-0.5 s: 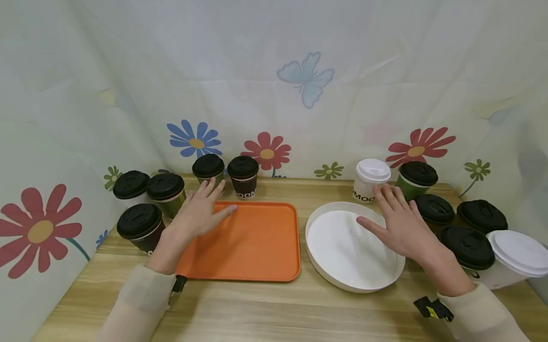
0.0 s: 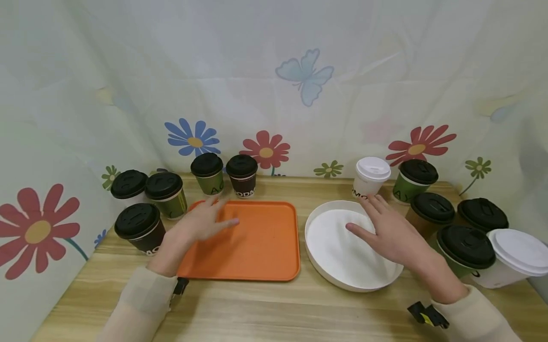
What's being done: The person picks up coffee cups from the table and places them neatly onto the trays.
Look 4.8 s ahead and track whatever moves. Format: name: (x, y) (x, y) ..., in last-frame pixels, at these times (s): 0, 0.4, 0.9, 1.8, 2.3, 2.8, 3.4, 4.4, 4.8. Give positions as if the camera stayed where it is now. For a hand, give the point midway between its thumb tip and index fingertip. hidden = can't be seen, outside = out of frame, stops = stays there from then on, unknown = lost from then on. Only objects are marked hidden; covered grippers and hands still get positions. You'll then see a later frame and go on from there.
left hand: (239, 207) (241, 222) (241, 229) (243, 233) (244, 233) (230, 217) (176, 206) (145, 215) (155, 220)
right hand: (354, 210) (326, 237) (287, 258) (289, 256) (293, 257) stops

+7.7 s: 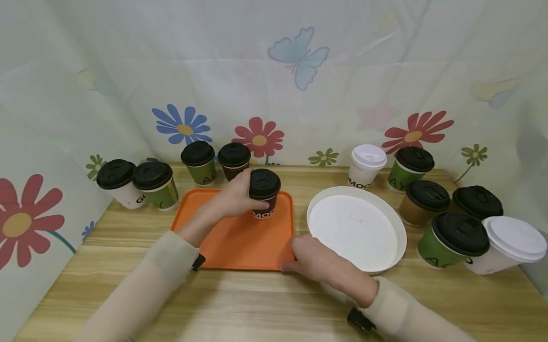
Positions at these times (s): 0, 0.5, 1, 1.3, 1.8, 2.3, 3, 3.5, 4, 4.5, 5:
left hand: (266, 187) (272, 184) (271, 180) (268, 180) (258, 188) (218, 185) (176, 192) (160, 192) (157, 193) (157, 186) (161, 183)

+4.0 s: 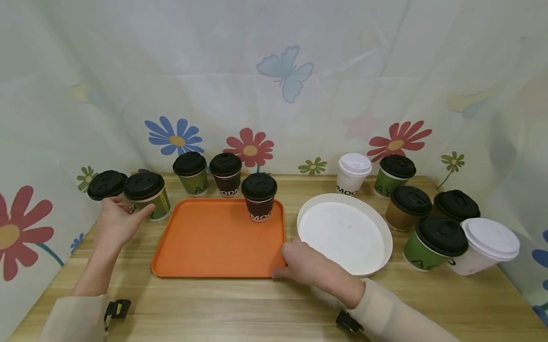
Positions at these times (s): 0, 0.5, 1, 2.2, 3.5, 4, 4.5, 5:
green coffee cup with black lid: (148, 197) (148, 196) (150, 196) (173, 190) (212, 197) (219, 195) stops
left hand: (149, 202) (149, 195) (153, 192) (176, 186) (215, 191) (221, 192) (213, 194) (183, 191)

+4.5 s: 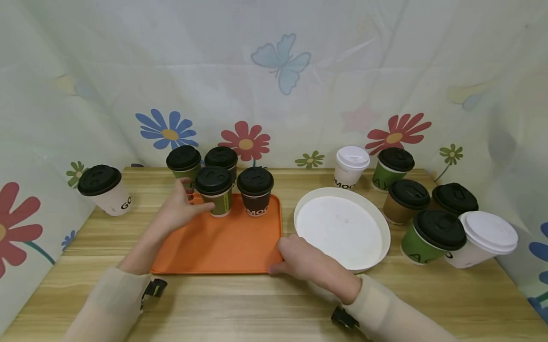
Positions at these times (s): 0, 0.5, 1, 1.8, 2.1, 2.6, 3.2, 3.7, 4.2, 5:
white coffee cup with black lid: (105, 190) (105, 190) (105, 190) (105, 190) (105, 190) (105, 190) (108, 189) (110, 188) (130, 180) (170, 189)
left hand: (208, 189) (177, 187) (154, 192) (128, 212) (116, 200) (110, 193) (110, 188) (115, 187) (136, 181) (177, 187)

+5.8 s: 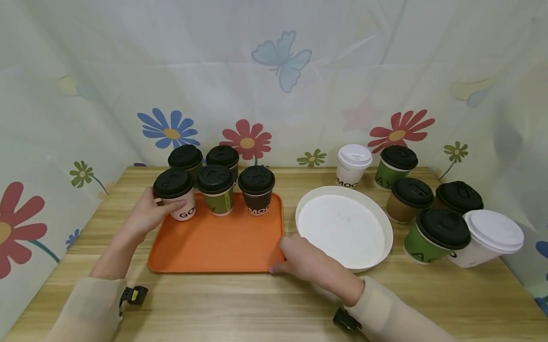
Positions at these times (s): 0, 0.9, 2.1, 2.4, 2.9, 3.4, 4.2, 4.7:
green coffee cup with black lid: (186, 161) (186, 161) (186, 161) (186, 161) (186, 161) (186, 161) (181, 161) (164, 165)
left hand: (185, 192) (189, 194) (167, 168) (172, 166) (177, 162) (182, 159) (180, 160) (165, 163)

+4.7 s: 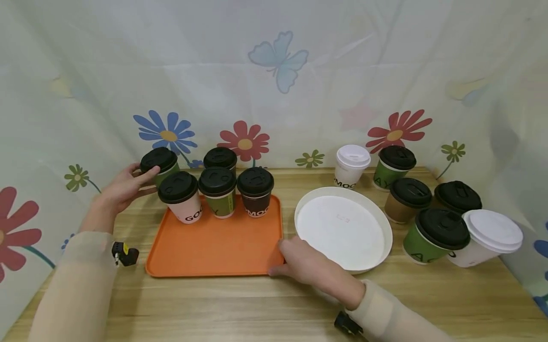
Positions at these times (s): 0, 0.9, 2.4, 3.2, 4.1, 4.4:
green coffee cup with black lid: (161, 167) (136, 189) (163, 230) (170, 229) stops
left hand: (162, 165) (132, 182) (158, 220) (166, 221) (170, 176) (183, 163)

